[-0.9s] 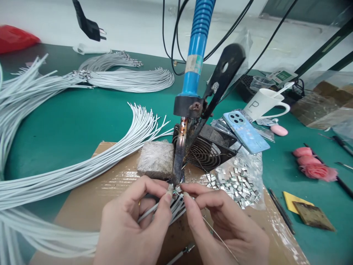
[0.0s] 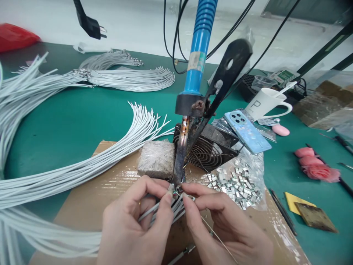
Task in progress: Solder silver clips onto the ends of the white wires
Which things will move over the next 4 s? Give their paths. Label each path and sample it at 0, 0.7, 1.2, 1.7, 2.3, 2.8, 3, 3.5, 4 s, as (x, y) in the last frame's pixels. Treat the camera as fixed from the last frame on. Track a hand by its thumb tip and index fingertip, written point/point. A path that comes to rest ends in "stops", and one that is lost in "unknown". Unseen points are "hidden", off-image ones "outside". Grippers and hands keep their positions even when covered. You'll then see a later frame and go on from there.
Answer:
left hand: (171, 192)/(168, 203) (172, 190)/(169, 198) (183, 182)/(169, 186) (171, 194)/(167, 202) (174, 194)/(171, 203) (170, 191)/(169, 201) (174, 189)/(166, 196) (173, 192)/(169, 199) (168, 193)/(168, 203)
right hand: (187, 199)/(189, 215) (186, 198)/(190, 215) (186, 195)/(189, 214) (185, 196)/(188, 212) (186, 197)/(189, 214) (185, 196)/(187, 208) (185, 197)/(187, 209) (184, 198)/(185, 207) (183, 198)/(184, 207)

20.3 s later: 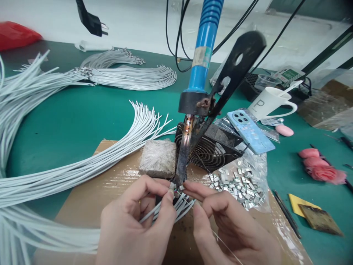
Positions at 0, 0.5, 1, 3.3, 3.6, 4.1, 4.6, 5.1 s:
left hand: (171, 191)/(170, 199) (170, 191)/(167, 199) (172, 190)/(169, 197) (171, 195)/(168, 203) (182, 185)/(170, 192) (168, 195)/(167, 205) stops

